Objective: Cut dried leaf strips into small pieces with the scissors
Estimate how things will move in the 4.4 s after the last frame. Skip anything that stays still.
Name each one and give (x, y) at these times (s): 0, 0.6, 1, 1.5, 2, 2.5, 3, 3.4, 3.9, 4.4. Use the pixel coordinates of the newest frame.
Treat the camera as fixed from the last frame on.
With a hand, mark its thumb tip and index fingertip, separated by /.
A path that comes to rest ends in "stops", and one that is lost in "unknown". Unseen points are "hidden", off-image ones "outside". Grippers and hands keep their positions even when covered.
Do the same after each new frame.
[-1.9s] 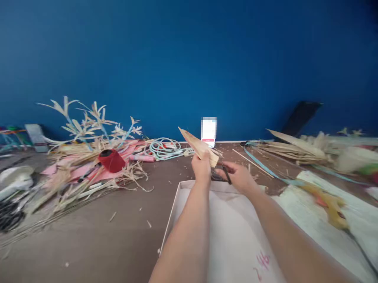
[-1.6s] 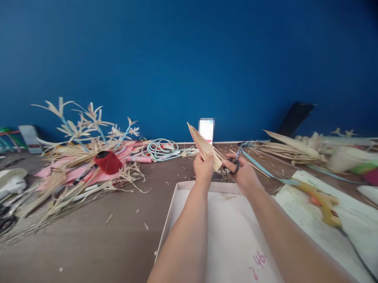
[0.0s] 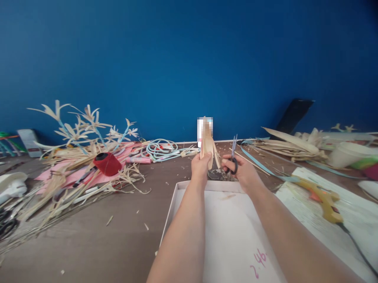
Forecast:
pointed dried leaf strip: (207, 143) (203, 142) (206, 141) (208, 141) (207, 141) (205, 140) (224, 139) (206, 143) (204, 141) (212, 145)
black-handled scissors: (233, 157) (223, 172) (224, 172) (226, 171) (225, 171) (225, 171) (233, 158) (237, 161) (231, 162) (228, 162)
left hand: (211, 152)/(211, 151) (201, 151)/(202, 152) (203, 151)/(204, 153) (205, 150)/(206, 151) (203, 150)/(205, 153) (201, 150)/(203, 151) (215, 158)/(217, 151) (207, 154)/(207, 153) (206, 152)/(204, 151) (215, 154)/(213, 153)
right hand: (224, 160)/(223, 156) (221, 180)/(218, 174) (221, 178)/(219, 172) (221, 176)/(218, 173) (220, 176)/(217, 172) (220, 176)/(218, 173) (221, 161)/(223, 156) (228, 167)/(226, 161) (225, 163)/(222, 162) (222, 165)/(221, 159)

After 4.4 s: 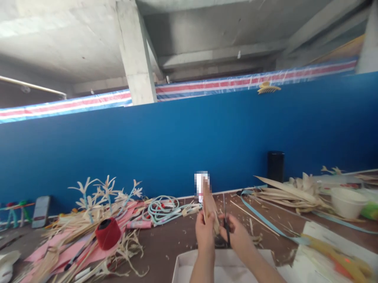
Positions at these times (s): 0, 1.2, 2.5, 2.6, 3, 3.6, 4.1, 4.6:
pointed dried leaf strip: (209, 203) (210, 203) (194, 200) (192, 200) (185, 206) (185, 208) (184, 206) (189, 195)
black-handled scissors: (226, 222) (232, 219) (227, 220) (223, 226) (219, 234) (218, 230) (220, 228) (223, 234)
left hand: (212, 213)/(211, 211) (216, 214)/(217, 217) unknown
right hand: (220, 227)/(219, 218) (225, 221)/(225, 214) (219, 221)/(220, 218) (215, 226)/(215, 223) (212, 237)/(208, 229) (214, 235)/(209, 228) (216, 230)/(213, 226) (219, 241)/(215, 231)

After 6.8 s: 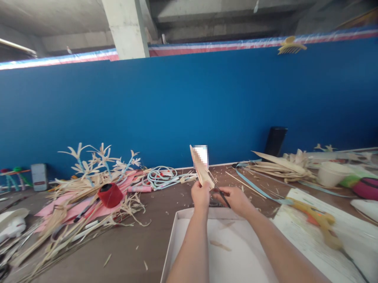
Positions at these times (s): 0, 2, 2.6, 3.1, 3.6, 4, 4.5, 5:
pointed dried leaf strip: (200, 169) hidden (212, 168) (214, 170) (216, 175) (211, 172) (195, 168) (194, 167)
right hand: (216, 196)/(213, 196) (219, 195)/(216, 194) (219, 194)/(216, 193) (221, 197)/(219, 196) (223, 200)/(221, 199) (221, 197)/(219, 196) (215, 198)/(211, 194) (215, 201)/(211, 196)

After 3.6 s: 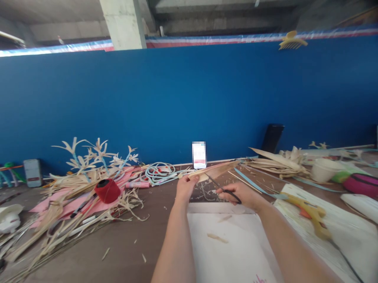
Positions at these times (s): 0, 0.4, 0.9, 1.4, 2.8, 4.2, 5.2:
pointed dried leaf strip: (214, 171) (208, 168) (193, 164) (192, 163) (194, 164) (193, 165) (184, 163)
black-handled scissors: (223, 190) (221, 189) (215, 188) (213, 189) (214, 189) (215, 189) (217, 185)
left hand: (199, 176)/(197, 177) (207, 189)/(205, 186) (204, 178)/(203, 178) (204, 177)/(202, 177) (207, 178)/(206, 179) (206, 178)/(206, 180) (198, 175)/(199, 177)
right hand: (221, 195)/(218, 195) (218, 192)/(216, 192) (212, 193)/(209, 190) (212, 196)/(208, 192) (212, 194)/(212, 196) (215, 194)/(212, 191) (216, 189)/(216, 188)

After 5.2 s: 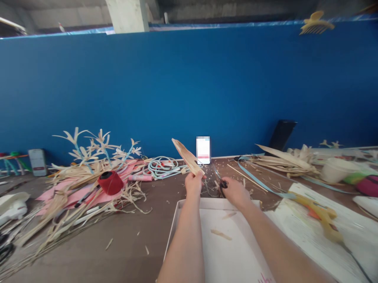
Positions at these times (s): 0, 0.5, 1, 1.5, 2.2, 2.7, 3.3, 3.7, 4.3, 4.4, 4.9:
pointed dried leaf strip: (188, 158) (187, 158) (214, 163) (191, 163) (183, 168) (182, 170) (182, 160) (189, 157) (192, 158) stops
black-handled scissors: (221, 182) (230, 183) (230, 177) (223, 180) (216, 186) (216, 186) (221, 185) stops
left hand: (202, 171)/(202, 173) (202, 171)/(203, 173) (222, 181)/(223, 183) (210, 172)/(208, 172) (204, 168)/(201, 168) (204, 167)/(202, 168) (198, 168)/(198, 169) (202, 169)/(201, 167) (204, 170)/(204, 169) stops
right hand: (220, 185)/(220, 184) (226, 188)/(222, 186) (222, 179)/(223, 174) (218, 182)/(218, 178) (212, 190)/(210, 185) (211, 187)/(208, 184) (216, 190)/(214, 184) stops

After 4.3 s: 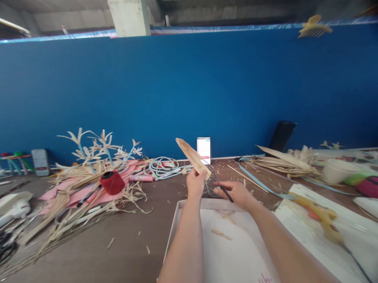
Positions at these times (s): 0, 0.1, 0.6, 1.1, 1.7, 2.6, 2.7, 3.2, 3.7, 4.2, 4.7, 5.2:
pointed dried leaf strip: (193, 158) (194, 158) (194, 158) (195, 158) (195, 159) (200, 162) (200, 162) (204, 162) (206, 158) (212, 158) (216, 160) (217, 159)
black-handled scissors: (220, 186) (220, 186) (220, 187) (221, 187) (220, 186) (220, 186) (220, 186) (222, 185) (222, 183) (223, 184) (225, 182) (227, 182)
left hand: (205, 170)/(204, 169) (206, 170)/(205, 169) (206, 171)/(205, 169) (207, 171)/(206, 170) (205, 171)/(205, 170) (208, 174)/(209, 173) (208, 174)/(209, 173) (212, 176)/(213, 175) (208, 174)/(209, 175) (209, 174)/(209, 176) (213, 177)/(213, 178) (209, 175)/(209, 176)
right hand: (216, 192)/(214, 185) (216, 191)/(213, 185) (217, 191)/(213, 185) (216, 190)/(214, 186) (218, 192)/(215, 187) (218, 190)/(216, 188) (218, 191)/(216, 189) (219, 188)/(218, 190) (217, 186)/(216, 184) (218, 186)/(216, 184) (221, 183)/(218, 182) (223, 184)/(220, 183)

